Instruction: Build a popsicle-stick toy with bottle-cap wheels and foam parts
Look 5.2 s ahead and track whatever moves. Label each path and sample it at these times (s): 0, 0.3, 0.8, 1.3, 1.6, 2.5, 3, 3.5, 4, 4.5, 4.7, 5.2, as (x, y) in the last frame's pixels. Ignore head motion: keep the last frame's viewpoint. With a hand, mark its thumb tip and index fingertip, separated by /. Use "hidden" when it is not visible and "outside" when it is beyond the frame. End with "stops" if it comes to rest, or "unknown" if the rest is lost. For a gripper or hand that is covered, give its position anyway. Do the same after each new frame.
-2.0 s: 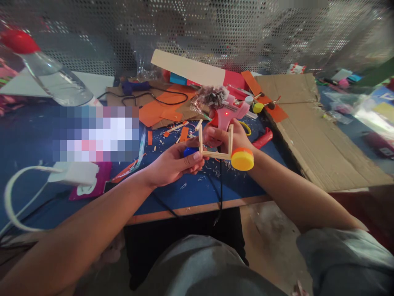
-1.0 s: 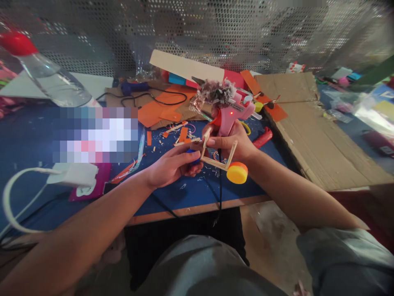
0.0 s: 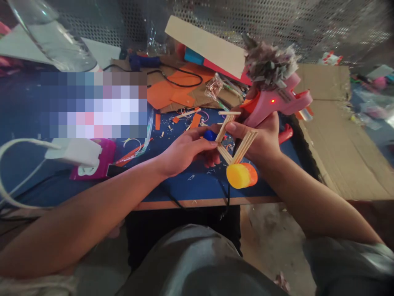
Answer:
popsicle-stick toy with bottle-cap wheels: (229, 155) (232, 157) (225, 161) (217, 159) (212, 156) (208, 156) (208, 155) (208, 156) (205, 157) (221, 151) (224, 147) (228, 143)
pink hot glue gun: (273, 97) (270, 98) (268, 103) (273, 110) (277, 110) (275, 117) (277, 116) (277, 117) (277, 119) (288, 106) (297, 100) (269, 103)
left hand: (222, 145)/(222, 140) (225, 149)/(222, 146) (224, 149)/(220, 146) (221, 149)/(215, 144) (218, 149)/(218, 137) (216, 146)/(219, 133) (213, 150)/(213, 138) (216, 149)/(216, 136) (216, 149)/(217, 139) (218, 133)/(217, 131) (220, 129)/(217, 124) (220, 132)/(215, 122)
right hand: (222, 126)/(236, 115) (217, 131)/(236, 120) (215, 133)/(228, 131) (211, 139)/(232, 124) (212, 138)/(236, 120) (210, 140)/(225, 134) (210, 138)/(223, 130) (210, 139)/(229, 132) (208, 141)/(224, 133) (223, 127)/(237, 116) (229, 120)/(242, 114) (216, 132)/(230, 121)

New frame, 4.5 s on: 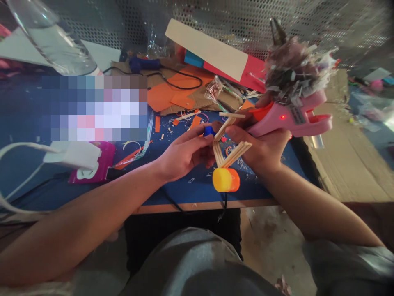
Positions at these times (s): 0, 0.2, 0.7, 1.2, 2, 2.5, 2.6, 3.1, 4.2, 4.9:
popsicle-stick toy with bottle-cap wheels: (222, 155) (225, 151) (229, 146) (230, 149) (232, 144) (232, 146) (232, 146) (226, 150) (224, 155) (224, 152)
pink hot glue gun: (288, 110) (297, 104) (269, 107) (266, 107) (267, 102) (262, 102) (260, 103) (260, 101) (268, 109) (286, 99)
left hand: (219, 136)/(218, 134) (220, 133)/(218, 127) (220, 136)/(215, 125) (222, 131)/(216, 127) (221, 130)/(220, 121) (222, 132)/(216, 125) (222, 133)/(216, 126) (218, 127)/(215, 137) (216, 130)/(215, 143) (213, 127)/(217, 142)
right hand: (223, 130)/(237, 119) (230, 123)/(242, 117) (217, 136)/(230, 124) (219, 139)/(226, 126) (223, 132)/(231, 113) (222, 138)/(231, 112) (221, 138)/(232, 114) (221, 136)/(230, 126) (216, 145)/(230, 139) (231, 127)/(243, 115)

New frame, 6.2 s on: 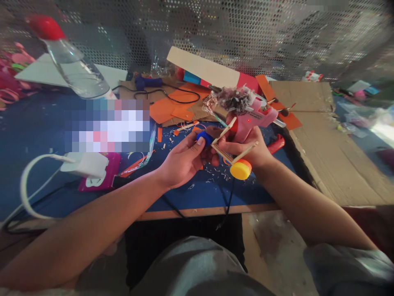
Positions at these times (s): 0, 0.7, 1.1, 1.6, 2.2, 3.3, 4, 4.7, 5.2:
popsicle-stick toy with bottle-cap wheels: (224, 152) (219, 154) (221, 158) (221, 164) (219, 168) (210, 171) (204, 175) (217, 166) (205, 172)
pink hot glue gun: (247, 116) (259, 111) (268, 113) (267, 117) (261, 123) (248, 132) (244, 138) (267, 125) (257, 142)
left hand: (212, 137)/(212, 139) (211, 137)/(211, 147) (217, 144)/(213, 145) (212, 155)/(218, 137) (211, 162)/(218, 145) (208, 168)/(215, 156) (210, 167)/(216, 153) (209, 160)/(214, 143) (218, 161)/(214, 148)
right hand: (216, 148)/(225, 135) (228, 136)/(237, 118) (224, 137)/(236, 121) (220, 144)/(237, 124) (212, 149)/(231, 140) (204, 150)/(221, 156) (202, 153)/(210, 157) (216, 146)/(230, 136) (205, 152)/(212, 156)

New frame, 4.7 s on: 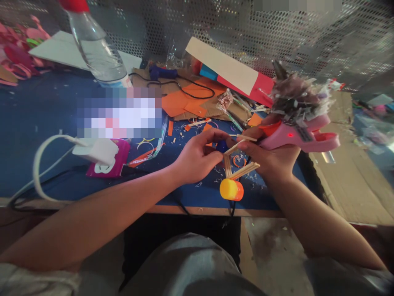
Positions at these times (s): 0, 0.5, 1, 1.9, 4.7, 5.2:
popsicle-stick toy with bottle-cap wheels: (230, 165) (217, 170) (213, 170) (216, 167) (220, 158) (218, 159)
pink hot glue gun: (295, 128) (280, 145) (268, 144) (273, 141) hidden hidden
left hand: (223, 159)/(229, 142) (232, 160)/(229, 146) (230, 155)/(228, 144) (231, 153)/(226, 139) (228, 149)/(221, 149) (217, 149)/(214, 152)
right hand: (234, 144)/(248, 136) (220, 150)/(226, 155) (216, 151)/(219, 154) (220, 147)/(224, 152) unknown

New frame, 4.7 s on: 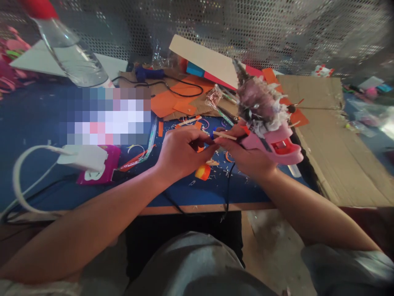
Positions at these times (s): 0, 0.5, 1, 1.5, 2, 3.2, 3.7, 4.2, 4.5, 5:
popsicle-stick toy with bottle-cap wheels: (210, 155) (208, 157) (223, 153) (225, 157) (225, 163) (179, 113) (154, 99) (151, 101) (154, 108) (192, 157)
pink hot glue gun: hidden hidden (277, 112) (270, 111) (256, 117) (243, 108) (204, 128) (220, 118) (206, 123) (229, 102)
orange foam strip: hidden hidden (200, 152) (200, 152) (200, 152) (200, 152) (200, 152) (200, 152) (200, 152) (207, 127)
left hand: (216, 146)/(210, 147) (206, 147)/(203, 150) (198, 132)/(197, 138) (218, 138)/(215, 137) (225, 151)/(218, 140) (179, 112)/(164, 102) (159, 105)/(139, 112) (156, 101)/(140, 104) (158, 104)/(143, 105) (189, 133)/(174, 114)

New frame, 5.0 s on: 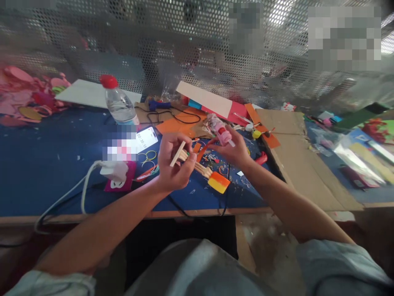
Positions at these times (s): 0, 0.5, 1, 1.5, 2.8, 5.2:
popsicle-stick toy with bottle-cap wheels: (200, 169) (196, 180) (196, 175) (196, 175) (196, 175) (205, 185)
pink hot glue gun: (220, 132) (253, 131) (264, 133) (255, 134) (235, 168) (230, 165)
orange foam strip: (206, 149) (223, 153) (224, 154) (219, 152) (175, 145) hidden
left hand: (196, 155)/(189, 144) (194, 172)/(196, 163) (190, 161)/(193, 142) (212, 152)/(206, 163) (188, 171)/(186, 156) (194, 176)/(195, 172)
right hand: (207, 145)/(214, 136) (228, 147)/(241, 137) (234, 147)/(241, 140) (228, 147)/(235, 139) (229, 170)/(223, 177) (215, 181)/(209, 168)

